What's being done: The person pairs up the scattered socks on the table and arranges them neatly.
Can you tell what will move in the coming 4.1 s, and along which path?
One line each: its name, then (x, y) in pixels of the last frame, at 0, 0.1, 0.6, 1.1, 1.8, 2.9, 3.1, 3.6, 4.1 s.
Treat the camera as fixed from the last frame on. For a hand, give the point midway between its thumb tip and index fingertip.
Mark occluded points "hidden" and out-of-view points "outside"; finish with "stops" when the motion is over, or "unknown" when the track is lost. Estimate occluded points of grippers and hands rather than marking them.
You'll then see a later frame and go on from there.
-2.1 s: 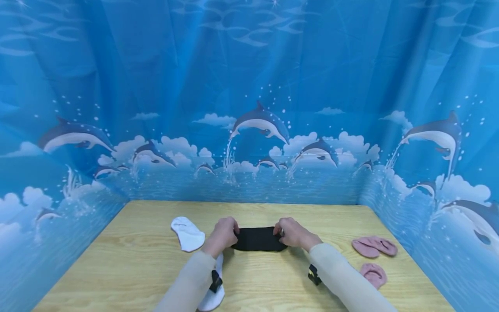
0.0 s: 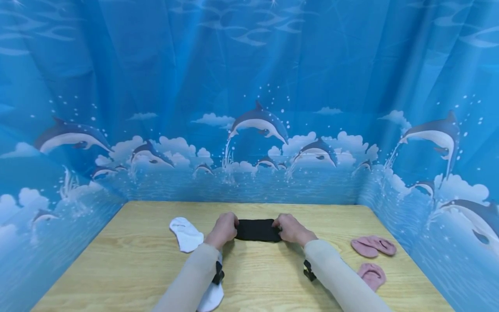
left hand: (236, 229) (236, 228) (236, 226) (236, 225) (236, 224) (253, 218) (264, 225) (290, 244) (311, 261)
right hand: (276, 231) (275, 230) (275, 228) (275, 227) (275, 225) (281, 227) (295, 229) (335, 247) (359, 258)

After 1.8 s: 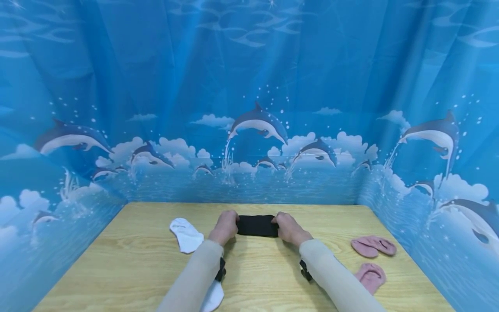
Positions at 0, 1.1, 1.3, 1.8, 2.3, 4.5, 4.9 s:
pink ankle sock: (370, 278) (370, 278) (370, 278) (370, 278) (370, 278) (350, 278) (345, 272)
left hand: (236, 225) (252, 218) (264, 225) (290, 244) (311, 261) (328, 268) (323, 266)
right hand: (275, 226) (281, 227) (295, 230) (335, 248) (359, 258) (367, 265) (361, 265)

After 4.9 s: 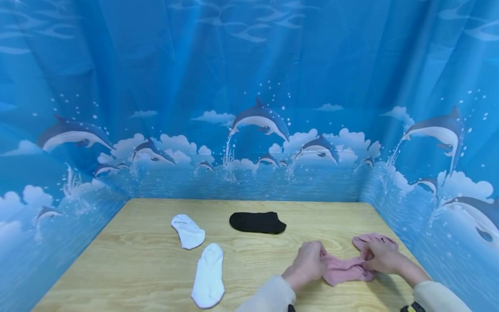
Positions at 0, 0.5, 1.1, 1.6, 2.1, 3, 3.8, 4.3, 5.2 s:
pink ankle sock: (345, 270) (338, 263) (325, 258) (315, 255) (310, 253) (296, 251) (281, 249) (275, 246) (264, 244)
left hand: (324, 264) (319, 254) (306, 248) (298, 245) (294, 242) (282, 240) (266, 236) (260, 234) (250, 231)
right hand: (362, 262) (357, 258) (345, 252) (335, 247) (331, 244) (319, 241) (300, 240) (295, 239) (288, 238)

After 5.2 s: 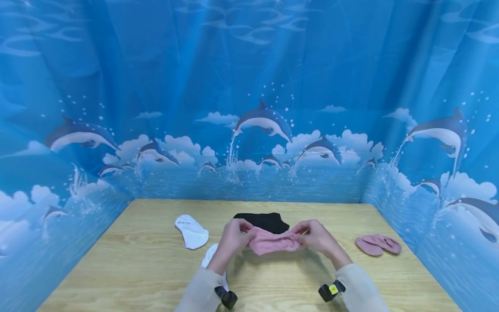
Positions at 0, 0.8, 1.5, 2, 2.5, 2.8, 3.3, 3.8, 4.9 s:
pink ankle sock: (273, 242) (273, 244) (272, 244) (270, 244) (266, 247) (265, 248) stops
left hand: (254, 232) (256, 235) (254, 234) (253, 235) (247, 238) (246, 239) (244, 240) stops
right hand: (292, 238) (289, 238) (290, 237) (288, 238) (284, 241) stops

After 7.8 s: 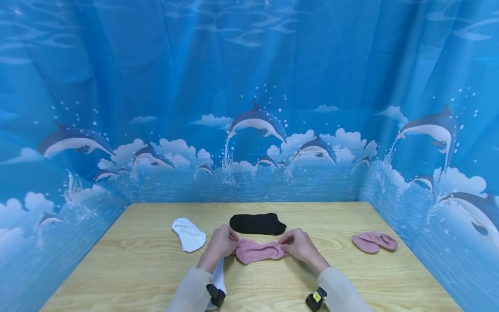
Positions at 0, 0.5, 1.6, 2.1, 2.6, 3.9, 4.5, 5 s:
left hand: (238, 243) (238, 244) (237, 245) (237, 245) (242, 244) (242, 246) (267, 238) (290, 241)
right hand: (279, 247) (280, 248) (281, 249) (281, 248) (277, 249) (279, 251) (357, 229) unknown

